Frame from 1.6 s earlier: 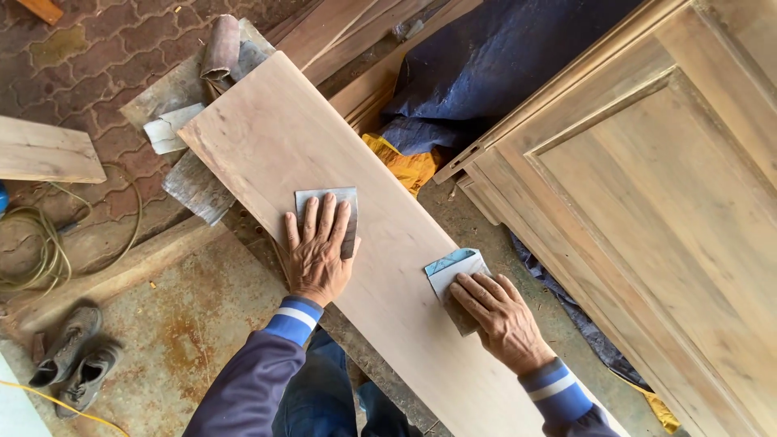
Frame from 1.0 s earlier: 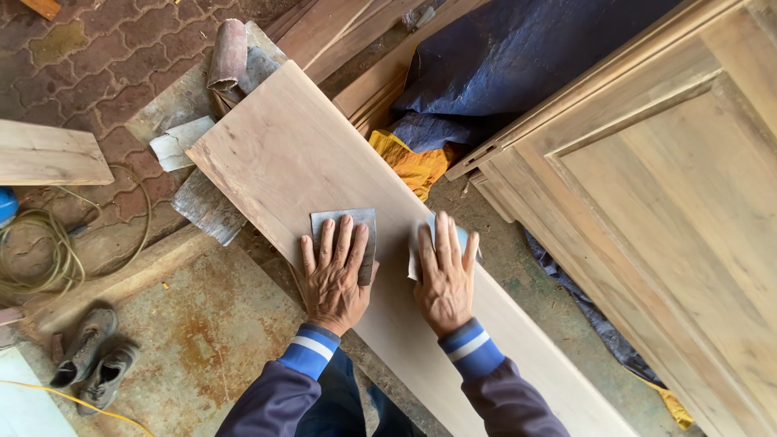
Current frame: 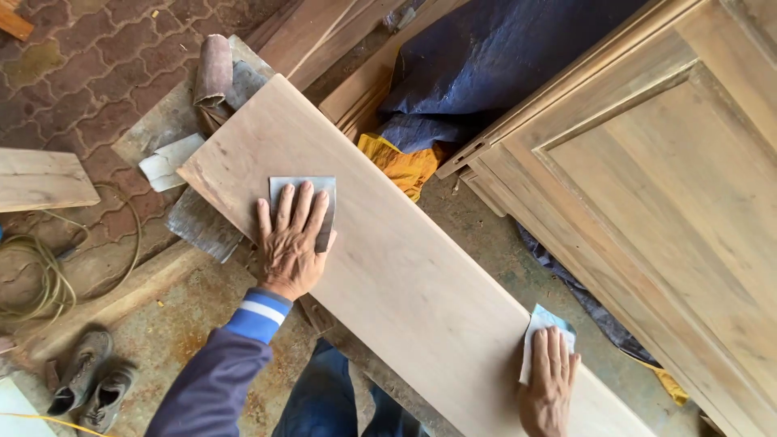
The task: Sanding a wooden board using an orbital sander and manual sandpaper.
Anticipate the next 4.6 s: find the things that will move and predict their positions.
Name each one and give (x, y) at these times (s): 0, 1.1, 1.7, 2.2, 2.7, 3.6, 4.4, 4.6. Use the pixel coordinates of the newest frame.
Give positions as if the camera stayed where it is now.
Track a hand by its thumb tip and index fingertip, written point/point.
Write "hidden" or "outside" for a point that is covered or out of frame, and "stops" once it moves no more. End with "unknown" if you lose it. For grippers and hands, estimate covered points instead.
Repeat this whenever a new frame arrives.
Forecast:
grey square sandpaper sheet: (302, 210) (233, 180) (234, 183) (233, 180) stops
folded blue-backed sandpaper: (548, 341) (385, 237) (320, 196) (378, 251) (411, 267) (380, 184) (414, 230) (394, 285)
left hand: (338, 237)/(327, 196) (269, 197)/(248, 159) (268, 196)/(249, 160) (268, 196)/(248, 159) (269, 195)/(249, 158) stops
right hand: (523, 351)/(531, 319) (376, 263)/(361, 229) (326, 223)/(296, 189) (368, 268)/(356, 233) (411, 286)/(396, 262) (381, 223)/(361, 185) (406, 255)/(397, 224) (387, 306)/(378, 281)

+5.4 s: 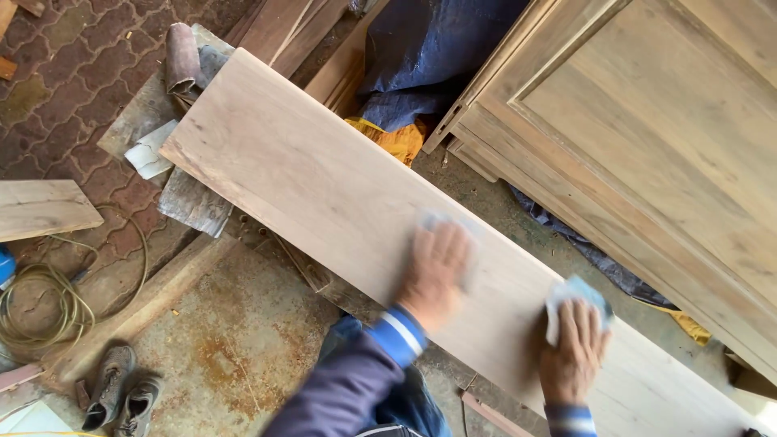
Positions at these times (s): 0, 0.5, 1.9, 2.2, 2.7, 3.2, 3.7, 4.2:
grey square sandpaper sheet: (446, 246) (322, 174) (216, 167) (214, 164) (213, 168) (182, 154) (180, 150) (146, 105)
folded blue-backed sandpaper: (577, 310) (421, 270) (383, 180) (249, 78) (374, 163) (380, 209) (306, 170) (251, 135)
left hand: (455, 269)/(460, 235) (357, 191)/(338, 154) (212, 197)/(233, 154) (217, 198)/(233, 155) (209, 197)/(229, 157) (204, 192)/(201, 144) (192, 185)/(201, 142) (147, 122)/(163, 90)
right hand: (560, 331)/(562, 302) (427, 299)/(420, 266) (362, 198)/(366, 159) (256, 103)/(236, 64) (357, 196)/(360, 147) (366, 227)/(363, 193) (310, 200)/(298, 156) (240, 167)/(245, 123)

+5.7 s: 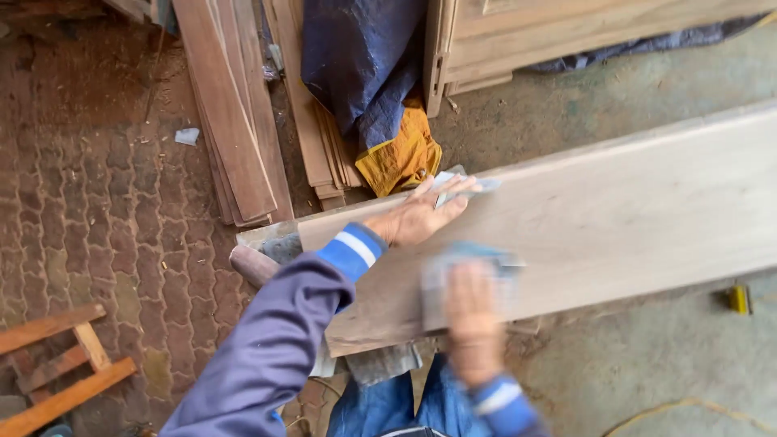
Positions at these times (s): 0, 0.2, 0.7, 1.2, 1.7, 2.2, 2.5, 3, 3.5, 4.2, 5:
grey square sandpaper sheet: (459, 189) (457, 178) (445, 179) (412, 200) (414, 206) (397, 200) (397, 201) (397, 206) (393, 205) (459, 280) (450, 323)
folded blue-backed sandpaper: (469, 283) (357, 307) (322, 329) (373, 321) (395, 323) (427, 287) (521, 268) (477, 272) (441, 268) (687, 257) (484, 271)
left hand: (463, 209)/(475, 185) (456, 198)/(470, 177) (442, 196)/(464, 175) (409, 229)/(430, 204) (410, 233)/(429, 206) (394, 223)/(414, 196) (395, 224)/(413, 197) (395, 226)/(411, 200) (392, 223)/(407, 198) (494, 304)/(487, 265) (487, 348)/(448, 310)
right hand: (455, 310)/(449, 271) (358, 329)/(340, 297) (333, 345)/(325, 315) (392, 339)/(385, 308) (391, 340)/(384, 310) (420, 304)/(411, 276) (516, 288)/(499, 260) (471, 290)/(468, 266) (455, 293)/(434, 261) (663, 277)/(659, 245) (503, 291)/(471, 275)

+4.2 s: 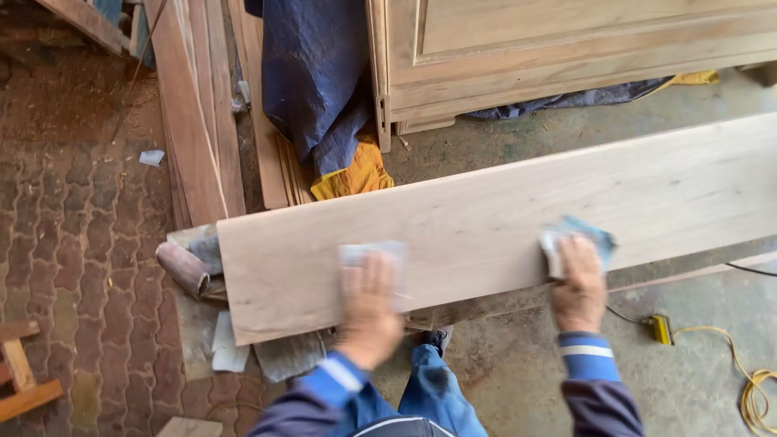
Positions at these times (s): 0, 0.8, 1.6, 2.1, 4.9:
grey square sandpaper sheet: (371, 274) (368, 320) (367, 320) (394, 311) hidden
folded blue-backed sandpaper: (577, 248) (397, 267) (376, 248) (255, 291) (354, 308)
left hand: (407, 298)/(395, 258) (404, 343)/(364, 306) (399, 343)/(361, 309) (427, 328)/(392, 298) unknown
right hand: (562, 269)/(553, 238) (419, 288)/(383, 270) (382, 269)/(368, 267) (273, 314)/(263, 308) (358, 323)/(343, 324)

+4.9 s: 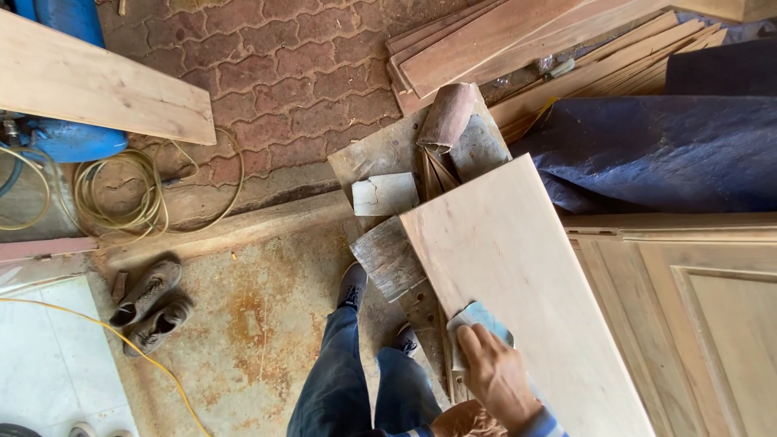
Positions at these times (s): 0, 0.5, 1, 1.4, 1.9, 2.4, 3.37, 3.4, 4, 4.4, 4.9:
grey square sandpaper sheet: hidden hidden hidden (470, 204) (454, 304) stops
folded blue-backed sandpaper: (478, 333) (475, 286) (454, 205) (591, 372) (490, 215) (518, 251) (548, 234) (556, 248) (565, 267) (504, 164) (495, 201)
right hand: (460, 337)/(456, 321) (455, 294)/(459, 282) (445, 232)/(452, 216) (576, 373)/(579, 369) (471, 228)/(482, 219) (501, 258)/(505, 239) (547, 249)/(539, 229) (553, 258)/(545, 238) (564, 283)/(553, 264) (489, 186)/(495, 175) (481, 218)/(487, 205)

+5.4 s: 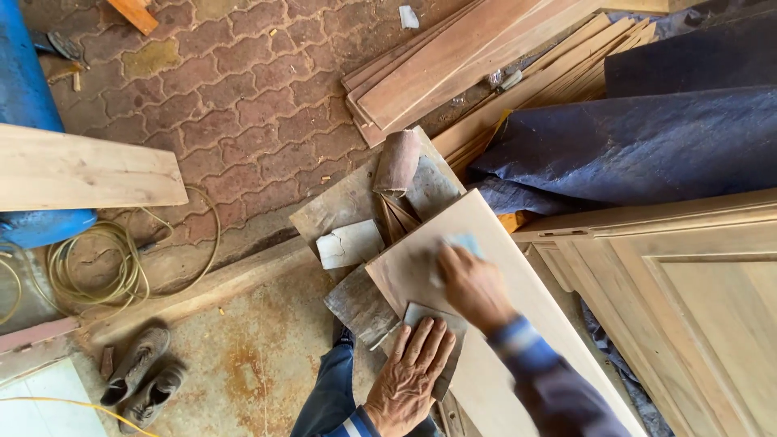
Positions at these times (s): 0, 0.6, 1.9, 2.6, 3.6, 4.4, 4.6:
grey square sandpaper sheet: (431, 342) (455, 373) (425, 224) stops
folded blue-backed sandpaper: (455, 257) (423, 238) (480, 278) (485, 299) (476, 303) (518, 324) (602, 422)
left hand: (437, 389)/(449, 332) (454, 407)/(476, 363) (442, 255)/(444, 211) stops
right hand: (444, 262)/(444, 257) (416, 261)/(422, 250) (470, 296)/(474, 290) (473, 317)/(478, 312) (463, 318)/(468, 313) (511, 337)/(511, 326) (580, 411)/(589, 411)

